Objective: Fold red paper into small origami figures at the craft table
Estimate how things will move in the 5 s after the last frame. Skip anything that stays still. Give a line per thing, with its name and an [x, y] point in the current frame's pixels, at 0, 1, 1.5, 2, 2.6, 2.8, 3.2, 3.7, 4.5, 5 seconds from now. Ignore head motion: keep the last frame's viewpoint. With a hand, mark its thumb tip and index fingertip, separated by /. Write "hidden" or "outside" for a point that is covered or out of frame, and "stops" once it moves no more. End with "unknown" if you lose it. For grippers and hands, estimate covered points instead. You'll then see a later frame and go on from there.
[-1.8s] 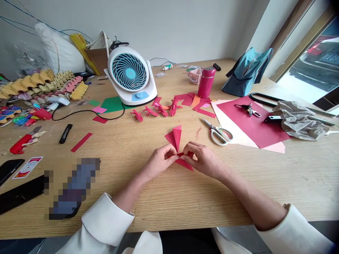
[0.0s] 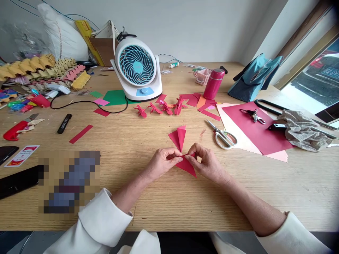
red folded paper triangle: [186, 164] [185, 156] [184, 156] [185, 158] [186, 159] [184, 155] [187, 149] [188, 148] [193, 151] [193, 151]
left hand: [183, 159]/[183, 160] [182, 156]/[180, 158] [181, 157]/[179, 160] [181, 159]/[177, 162] [181, 160]/[176, 164] [181, 157]/[177, 160] [178, 152]/[174, 156] [180, 154]/[178, 153] [180, 154]/[177, 156] [183, 157]/[178, 157]
right hand: [187, 156]/[191, 159] [182, 158]/[186, 161] [183, 156]/[186, 161] [185, 155]/[189, 157] [196, 143]/[198, 147] [186, 154]/[189, 156] [190, 148]/[195, 153] [190, 150]/[191, 152] [185, 153]/[185, 157] [184, 155]/[186, 160]

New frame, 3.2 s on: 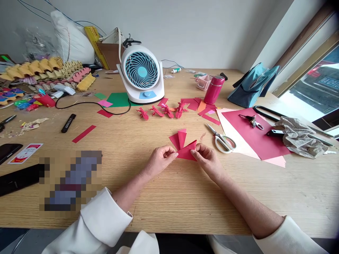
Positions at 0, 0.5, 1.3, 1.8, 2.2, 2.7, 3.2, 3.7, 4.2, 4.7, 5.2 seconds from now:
red folded paper triangle: [187, 152] [188, 150] [193, 154] [193, 153] [193, 154] [192, 157] [187, 153] [187, 154] [191, 156] [189, 159] [188, 160]
left hand: [178, 154]/[174, 158] [181, 156]/[178, 155] [181, 156]/[178, 158] [183, 159]/[178, 159] [180, 159]/[176, 160] [180, 161]/[178, 163] [179, 159]/[175, 161] [180, 159]/[175, 161] [181, 161]/[176, 164] stops
right hand: [191, 150]/[195, 156] [190, 152]/[191, 154] [185, 155]/[185, 159] [185, 157]/[186, 162] [185, 157]/[187, 161] [182, 161]/[184, 163] [189, 154]/[194, 157] [188, 156]/[191, 158] [184, 159]/[187, 165] [192, 149]/[194, 155] [195, 148]/[198, 156]

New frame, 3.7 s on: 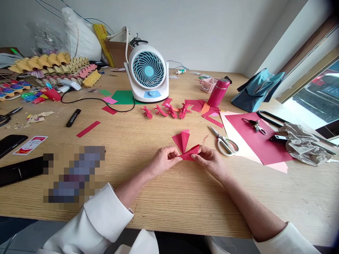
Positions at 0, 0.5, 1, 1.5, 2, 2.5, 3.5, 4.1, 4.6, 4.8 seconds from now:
red folded paper triangle: [190, 154] [194, 157] [192, 159] [191, 161] [189, 157] [188, 156] [187, 162] [190, 163] [191, 160] [189, 160]
right hand: [192, 156]/[194, 159] [188, 159]/[189, 165] [195, 150]/[197, 156] [199, 149]/[201, 157] [189, 156]/[193, 159] [190, 156]/[197, 161] [182, 165]/[187, 166] [183, 163]/[189, 165] [187, 159]/[195, 163] [187, 158]/[195, 162]

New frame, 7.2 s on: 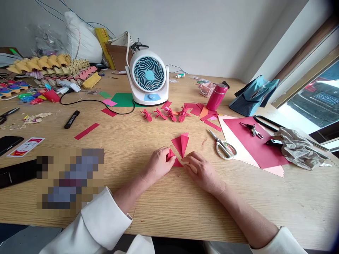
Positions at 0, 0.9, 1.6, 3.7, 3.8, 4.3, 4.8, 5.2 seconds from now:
red folded paper triangle: [173, 159] [171, 164] [171, 166] [170, 168] [172, 169] [173, 167] stops
left hand: [172, 157]/[170, 160] [173, 158]/[169, 163] [176, 160]/[171, 165] [174, 181]/[177, 167] [175, 183]/[177, 167] [178, 187]/[177, 167] [180, 189]/[178, 166] [173, 185]/[177, 164]
right hand: [186, 166]/[181, 163] [182, 172]/[177, 169] [182, 170]/[179, 170] [184, 172]/[173, 157] [198, 166]/[191, 156] [208, 164]/[205, 160] [209, 162]/[206, 161] [206, 160]/[202, 160]

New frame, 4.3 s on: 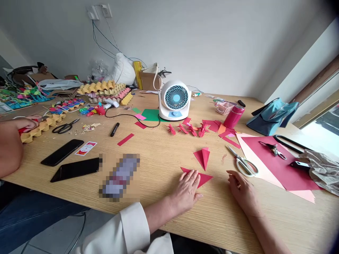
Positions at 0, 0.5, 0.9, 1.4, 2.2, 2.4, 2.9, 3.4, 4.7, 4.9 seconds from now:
red folded paper triangle: [198, 178] [198, 178] [198, 178] [198, 178] [198, 178] [198, 178] [200, 177] [207, 178] [202, 166] [202, 166]
left hand: [203, 195]/[201, 177] [205, 198]/[201, 176] [198, 194]/[200, 175] [193, 188]/[203, 174] [195, 187]/[206, 174] [197, 187]/[207, 174] [199, 180]/[199, 172] [206, 175]/[205, 177] [209, 169]/[206, 170] [208, 169]/[206, 170]
right hand: [230, 178]/[227, 174] [231, 176]/[228, 175] [228, 173]/[224, 173] [218, 170]/[215, 172] [225, 173]/[222, 174] [225, 174]/[221, 176] [226, 174]/[221, 175] [216, 178]/[213, 175] [212, 170]/[213, 174] [212, 170]/[214, 175]

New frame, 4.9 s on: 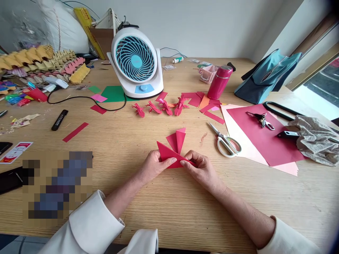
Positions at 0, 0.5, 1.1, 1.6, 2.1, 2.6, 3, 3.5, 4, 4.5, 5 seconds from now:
red folded paper triangle: [170, 156] [173, 157] [174, 158] [170, 153] [168, 151] [173, 155] [173, 168] [173, 174] [177, 174] [180, 174] [182, 174]
left hand: [177, 159]/[178, 159] [179, 163]/[177, 162] [178, 164]/[175, 165] [174, 158]/[173, 158] [172, 154]/[169, 157] [177, 160]/[174, 162] [169, 153]/[171, 154] [173, 165]/[171, 167] [170, 165]/[169, 169] [175, 170]/[175, 172] [173, 178]/[179, 173]
right hand: [180, 161]/[185, 166] [181, 161]/[183, 164] [180, 161]/[182, 165] [183, 158]/[186, 166] [187, 155]/[190, 162] [184, 158]/[186, 163] [183, 162]/[186, 168] [181, 166]/[182, 167] [185, 164]/[184, 160] [183, 168]/[183, 158] [187, 169]/[190, 157]

